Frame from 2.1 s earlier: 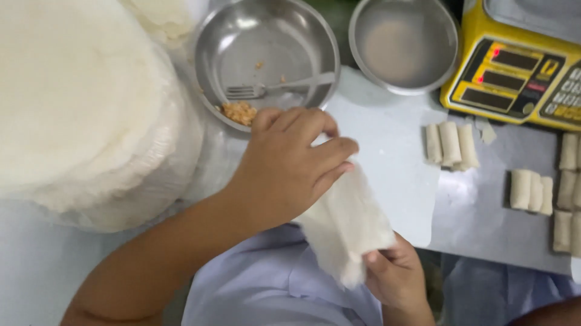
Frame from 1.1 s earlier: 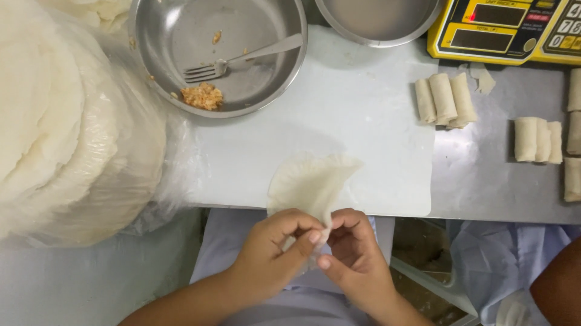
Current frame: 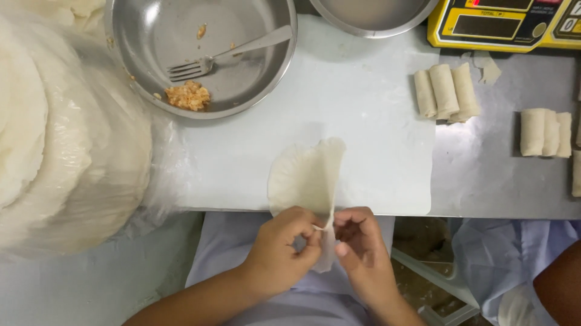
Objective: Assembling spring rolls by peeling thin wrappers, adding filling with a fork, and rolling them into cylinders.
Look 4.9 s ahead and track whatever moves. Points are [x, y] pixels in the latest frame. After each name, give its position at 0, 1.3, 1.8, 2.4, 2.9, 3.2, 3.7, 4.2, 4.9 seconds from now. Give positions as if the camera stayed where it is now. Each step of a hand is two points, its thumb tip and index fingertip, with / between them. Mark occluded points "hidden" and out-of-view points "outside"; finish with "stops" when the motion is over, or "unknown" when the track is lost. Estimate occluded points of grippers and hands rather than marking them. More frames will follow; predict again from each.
thin spring roll wrapper: [309, 186] [311, 195] [322, 237] [322, 224] [319, 211] [321, 233] [325, 229] [327, 228] [349, 229]
left hand: [317, 237]/[308, 243] [323, 233]/[322, 232] [316, 223]/[314, 220] [326, 241]/[315, 233] [324, 249]/[319, 256] [319, 250]/[311, 226] [318, 232]/[311, 241] [335, 240]/[318, 229] [275, 218]/[279, 218]
right hand: [337, 242]/[337, 224] [337, 233]/[342, 217] [362, 235]/[359, 233] [352, 247]/[347, 245] [347, 241]/[351, 226] [351, 245]/[346, 245] [352, 246]/[347, 227] [349, 251]/[345, 242] [427, 229]/[422, 237]

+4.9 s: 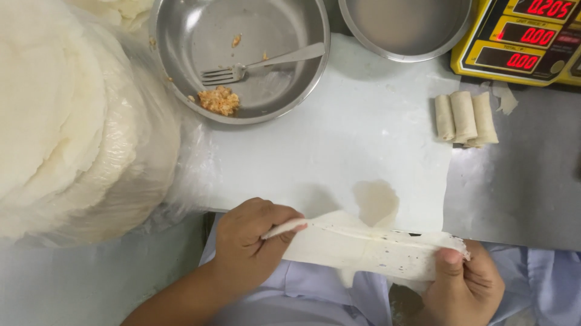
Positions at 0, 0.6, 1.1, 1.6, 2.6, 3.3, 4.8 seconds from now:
thin spring roll wrapper: [368, 243] [339, 260] [349, 256] [358, 243] [368, 249] [429, 266] [397, 250]
large torn wrapper piece: hidden hidden hidden hidden hidden [253, 224] [293, 214]
left hand: [300, 226]/[303, 227] [308, 302]/[314, 270] [353, 288]/[323, 275] [352, 286]/[343, 256] [298, 231]/[286, 233] [196, 190]/[196, 200] [269, 224]/[274, 228]
right hand: [442, 249]/[434, 256] [356, 267]/[360, 273] [361, 275]/[373, 281] [372, 273]/[368, 274] [458, 258]/[443, 257] unknown

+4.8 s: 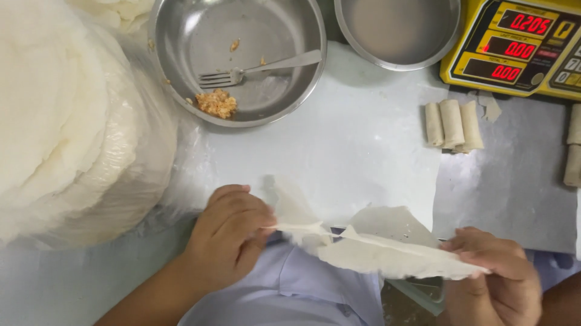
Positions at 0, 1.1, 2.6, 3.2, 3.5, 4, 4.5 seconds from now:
thin spring roll wrapper: [390, 246] [366, 231] [388, 257] [384, 265] [387, 255] [399, 244] [412, 211]
large torn wrapper piece: [290, 213] [285, 193] [288, 195] [294, 198] [303, 202] [321, 217] [297, 175]
left hand: [266, 222]/[271, 226] [350, 231]/[344, 235] [365, 244]/[362, 237] [349, 241]/[353, 242] [345, 235]/[347, 238] [307, 206]/[314, 208] [300, 202]/[291, 167]
right hand: [465, 264]/[462, 259] [388, 227]/[380, 217] [383, 244]/[380, 243] [368, 265]/[361, 233] [376, 243]/[371, 242] [433, 230]/[431, 231] [437, 233]/[446, 218]

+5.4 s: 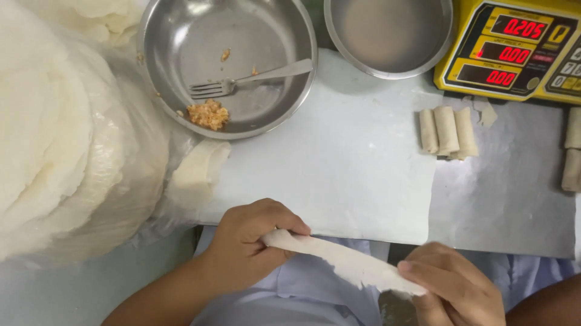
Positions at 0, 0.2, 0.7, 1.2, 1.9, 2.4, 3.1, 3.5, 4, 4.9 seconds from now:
thin spring roll wrapper: [350, 261] [349, 260] [324, 181] [326, 194] stops
metal fork: [244, 81] [244, 81] [244, 81] [244, 81] [244, 81] [244, 81] [246, 92] [239, 83] [246, 96] [346, 156]
portion of orange filling: hidden hidden hidden hidden hidden hidden hidden [220, 106] [223, 121] [298, 177]
left hand: [294, 242]/[306, 232] [319, 235]/[308, 218] [317, 220]/[338, 209] [315, 241]/[330, 231] [313, 239]/[334, 227] [315, 241]/[335, 227] [315, 243]/[332, 230] [316, 249]/[333, 231] [272, 182]/[263, 177] [278, 228]/[281, 232]
right hand: [418, 283]/[401, 265] [426, 310]/[416, 269] [389, 207]/[395, 189] [366, 76]/[373, 46] [347, 162]/[352, 125] [314, 115]/[304, 99] [310, 80]/[271, 86] [313, 90]/[270, 85] [315, 104]/[278, 100] [374, 164]/[357, 165]

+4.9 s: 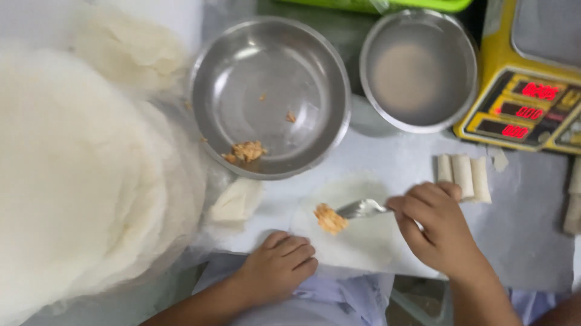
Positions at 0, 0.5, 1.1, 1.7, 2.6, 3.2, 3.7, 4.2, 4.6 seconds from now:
metal fork: [381, 208] [380, 263] [373, 264] [349, 159] [263, 115] stops
portion of orange filling: [330, 219] [338, 256] [335, 255] [348, 256] stops
small wrapper scrap: hidden hidden hidden hidden hidden outside outside [178, 15] [207, 43]
left hand: [308, 262]/[310, 266] [317, 263]/[319, 274] [325, 264]/[321, 275] [317, 263]/[316, 272] [122, 11]/[143, 24] [113, 11]/[131, 18] [127, 2]/[126, 3] [80, 0]/[104, 17] outside
right hand: [400, 210]/[385, 209] [418, 289]/[409, 276] [378, 268]/[386, 272] [370, 180]/[362, 166] [170, 52]/[168, 55] outside outside [188, 1]/[170, 1] [209, 39]/[195, 25]

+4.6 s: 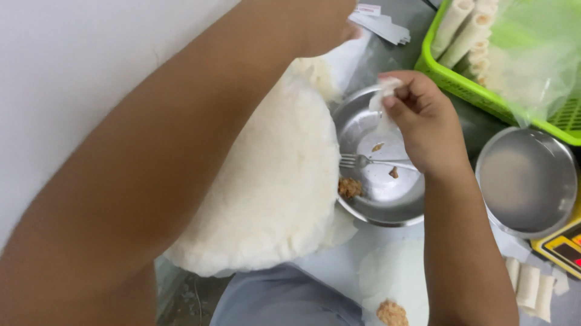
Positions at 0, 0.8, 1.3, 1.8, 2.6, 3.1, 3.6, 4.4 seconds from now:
thin spring roll wrapper: [394, 283] [394, 283] [404, 274] [408, 278] [409, 269] [405, 276] stops
portion of orange filling: [392, 313] [392, 313] [395, 312] [398, 311] [398, 300] [395, 305] [392, 311] [405, 303]
small wrapper scrap: [384, 101] [415, 317] hidden hidden hidden hidden hidden hidden
left hand: [358, 42]/[332, 39] [408, 314]/[421, 306] [396, 321]/[391, 322] [399, 313]/[391, 318] [392, 287]/[399, 288] [401, 308]/[404, 303] [396, 316]/[394, 308] [386, 300]/[397, 290]
right hand: [388, 99]/[383, 85] [423, 304]/[419, 293] outside/[399, 310] outside/[397, 317] [410, 305]/[415, 297] [394, 319]/[400, 305] [395, 322]/[398, 307] outside/[426, 314]

